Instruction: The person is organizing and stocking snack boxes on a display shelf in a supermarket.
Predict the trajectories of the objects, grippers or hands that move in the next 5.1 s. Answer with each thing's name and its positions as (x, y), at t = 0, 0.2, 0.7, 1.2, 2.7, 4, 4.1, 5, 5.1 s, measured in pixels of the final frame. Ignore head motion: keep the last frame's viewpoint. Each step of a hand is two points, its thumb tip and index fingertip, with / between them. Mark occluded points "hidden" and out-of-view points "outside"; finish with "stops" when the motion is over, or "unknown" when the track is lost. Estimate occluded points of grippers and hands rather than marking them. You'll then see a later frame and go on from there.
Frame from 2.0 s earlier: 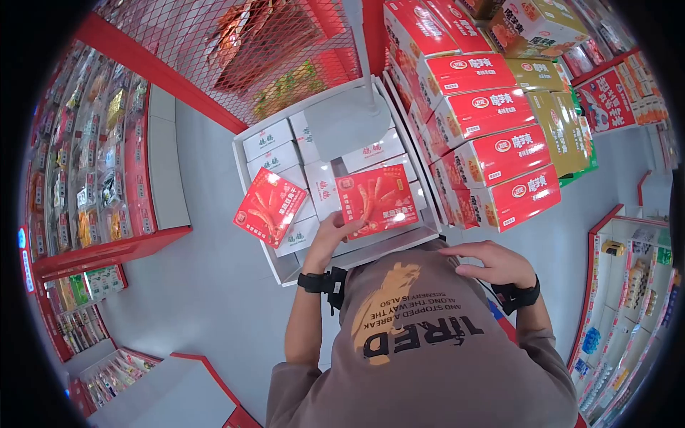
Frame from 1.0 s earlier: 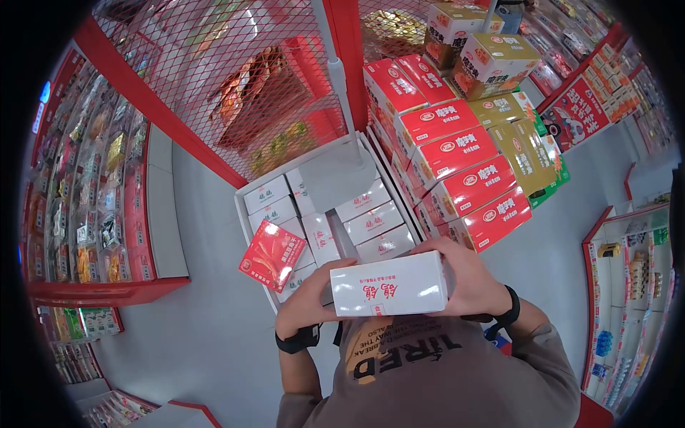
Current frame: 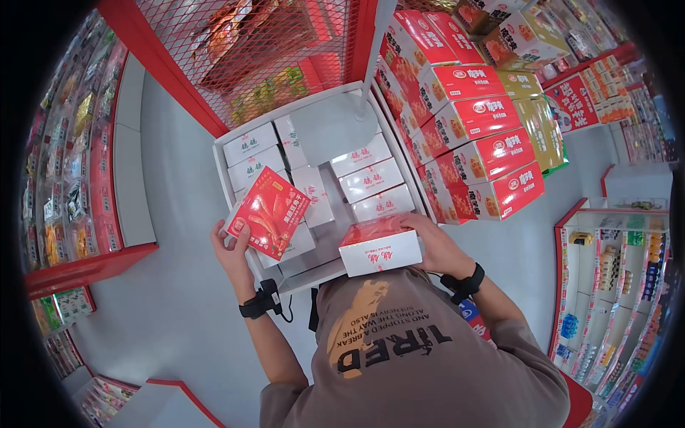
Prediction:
red and white snack box: (380, 247) (381, 246) (385, 241) (386, 233) (370, 211) (370, 215) (370, 236) (402, 269) (420, 274)
red and white snack box: (268, 213) (261, 214) (258, 209) (293, 210) (286, 224) (296, 215) (296, 215) (318, 253) (335, 253)
left hand: (244, 226)/(223, 220) (234, 224)/(220, 221) (230, 223)/(222, 220) (288, 245)/(253, 215) (295, 247)/(258, 225) (304, 233)/(267, 215) (303, 234)/(267, 215) (313, 273)/(291, 242) (327, 271)/(311, 238)
right hand: (403, 261)/(401, 224) (404, 258)/(400, 218) (407, 251)/(403, 212) (406, 248)/(411, 202) (387, 232)/(382, 194) (388, 231)/(379, 195) (391, 242)/(375, 210) (434, 284)/(416, 246) (455, 293)/(440, 252)

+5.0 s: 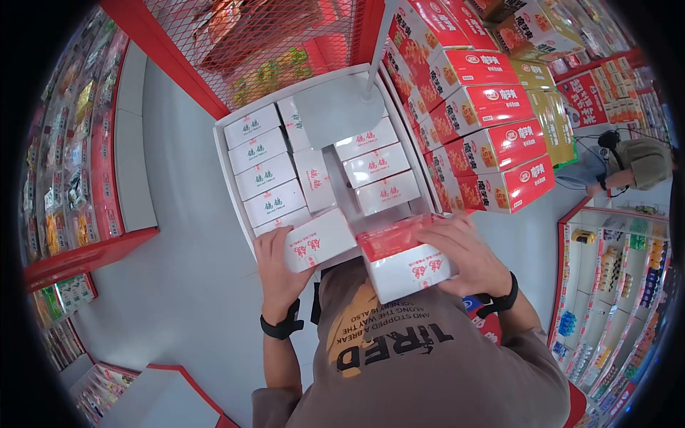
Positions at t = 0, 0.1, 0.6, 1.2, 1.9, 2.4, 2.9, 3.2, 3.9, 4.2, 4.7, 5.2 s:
red and white snack box: (407, 260) (426, 266) (445, 263) (385, 188) (366, 158) (367, 130) (383, 129) (383, 129) (382, 129) (381, 129) (382, 128) (375, 135)
red and white snack box: (319, 240) (337, 240) (355, 242) (283, 205) (284, 206) (285, 207) (301, 213) (400, 189) (386, 172) (383, 171) (395, 169) (388, 169)
left hand: (314, 260)/(291, 228) (328, 259)/(312, 224) (347, 261)/(336, 227) (292, 229)/(258, 206) (290, 228)/(256, 204) (290, 226)/(256, 205) (303, 234)/(274, 207) (390, 216)/(381, 174) (363, 144)/(349, 114) (363, 147)/(349, 113) (369, 149)/(353, 116) (356, 134)/(348, 134)
right hand: (438, 276)/(422, 236) (460, 287)/(447, 243) (474, 282)/(469, 237) (402, 209)/(405, 166) (391, 165)/(385, 135) (388, 134)/(381, 112) (398, 192)/(386, 148) (423, 205)/(413, 162) (419, 175)/(411, 144) (414, 177)/(406, 145) (416, 196)/(422, 191) (393, 189)/(380, 180)

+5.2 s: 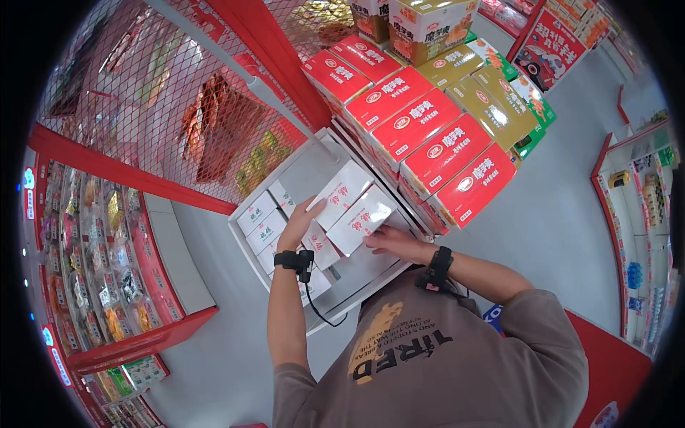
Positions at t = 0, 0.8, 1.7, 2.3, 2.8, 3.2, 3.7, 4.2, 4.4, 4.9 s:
red and white snack box: (361, 219) (339, 236) (351, 219) (350, 212) (358, 224) (360, 222) (359, 224) (364, 218) (365, 218) (327, 218)
left hand: (323, 201)/(323, 199) (327, 261)/(298, 231) (360, 243)/(333, 222) (359, 236)/(331, 213) (369, 243)/(343, 225) (371, 260)/(346, 235) (378, 256)/(361, 238) (317, 187)/(325, 181) (327, 192)/(337, 192) (337, 237)/(335, 228)
right hand: (365, 237)/(361, 229) (357, 245)/(357, 183) (353, 200)/(368, 169) (359, 190)/(369, 173) (367, 201)/(380, 180) (369, 202)/(382, 175) (373, 233)/(382, 175) (371, 241)/(379, 224) (363, 232)/(366, 224) (347, 206)/(361, 189)

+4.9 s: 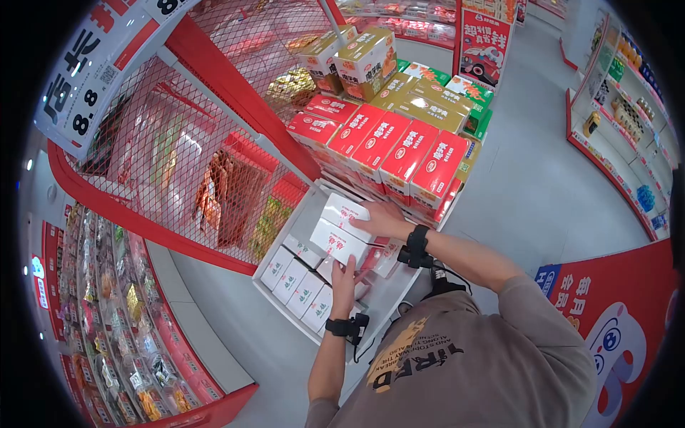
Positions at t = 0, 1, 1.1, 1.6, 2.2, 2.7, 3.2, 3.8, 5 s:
red and white snack box: (348, 216) (347, 224) (347, 224) (356, 213) (361, 212) (354, 209) (355, 209) (413, 183) hidden
red and white snack box: (338, 243) (363, 247) (362, 247) (351, 240) (348, 237) (343, 234) (343, 231) (403, 200) hidden
left hand: (351, 257)/(348, 253) (326, 254)/(331, 256) (327, 246)/(343, 241) (331, 212)/(338, 218) (326, 199)/(331, 206) (332, 204)/(327, 205) (377, 231)/(366, 200) (418, 212)/(408, 210) (464, 95)/(449, 86)
right hand: (351, 225)/(359, 212) (378, 222)/(383, 203) (372, 215)/(374, 205) (359, 261)/(380, 222) (353, 264)/(390, 235) (357, 267)/(381, 237) (426, 266)/(420, 261) (552, 151)/(542, 154) (473, 91)/(467, 99)

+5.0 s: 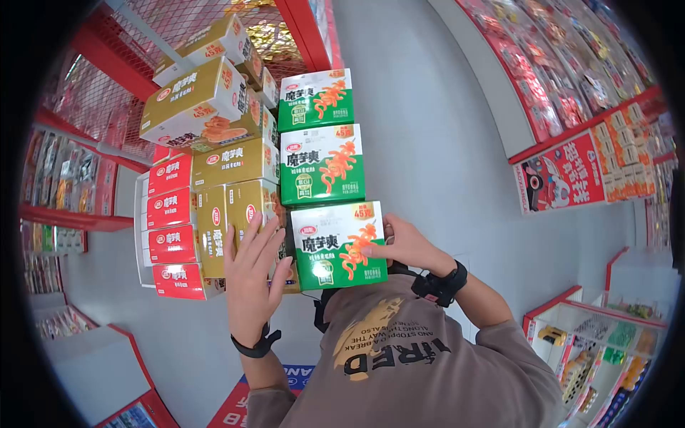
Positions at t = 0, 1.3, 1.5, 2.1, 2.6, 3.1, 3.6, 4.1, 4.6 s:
green konjac snack box: (339, 245) (353, 260) (343, 251) (342, 243) (342, 244) stops
green konjac snack box: (321, 164) (343, 193) (342, 197) (321, 200) stops
green konjac snack box: (316, 100) (316, 100) (316, 100) (316, 100) (316, 98) (341, 50) (307, 72) (305, 66) (305, 66)
left hand: (284, 261)/(280, 231) (345, 283)/(337, 240) (351, 287)/(320, 238) (355, 270)/(302, 203) (382, 254)/(336, 186) (381, 255)/(336, 186) (379, 253)/(337, 186) (383, 253)/(336, 185) (341, 289)/(293, 263)
right hand: (363, 251)/(375, 237) (384, 202)/(368, 151) (386, 202)/(357, 164) (375, 201)/(332, 177) (336, 92)/(336, 100) (357, 88)/(372, 45) (332, 96)/(334, 59) (349, 107)/(360, 59) (376, 211)/(326, 164)

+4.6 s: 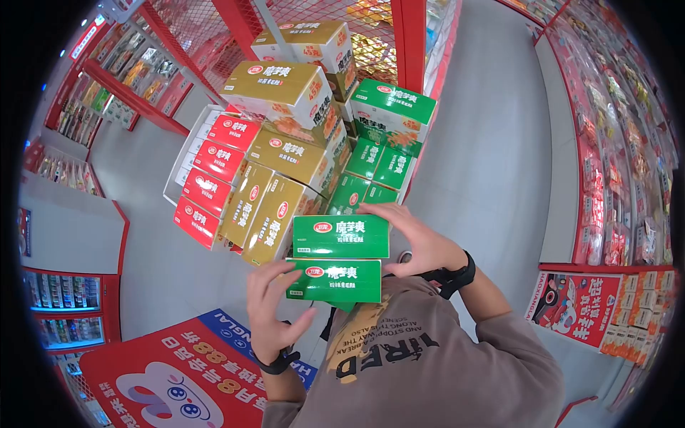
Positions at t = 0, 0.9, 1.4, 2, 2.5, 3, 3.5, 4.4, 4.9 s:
green konjac snack box: (334, 281) (337, 276) (344, 276) (352, 276) (383, 173) (369, 168) stops
green konjac snack box: (340, 236) (386, 141) (382, 136) stops
left hand: (319, 311)/(294, 271) (331, 298)/(322, 254) unknown
right hand: (384, 265)/(364, 207) (406, 180)/(433, 148) (386, 170)/(431, 133) (397, 290)/(384, 243) (398, 213)/(419, 172) (372, 203)/(428, 151) (426, 157)/(445, 130) (500, 233)/(498, 227) unknown

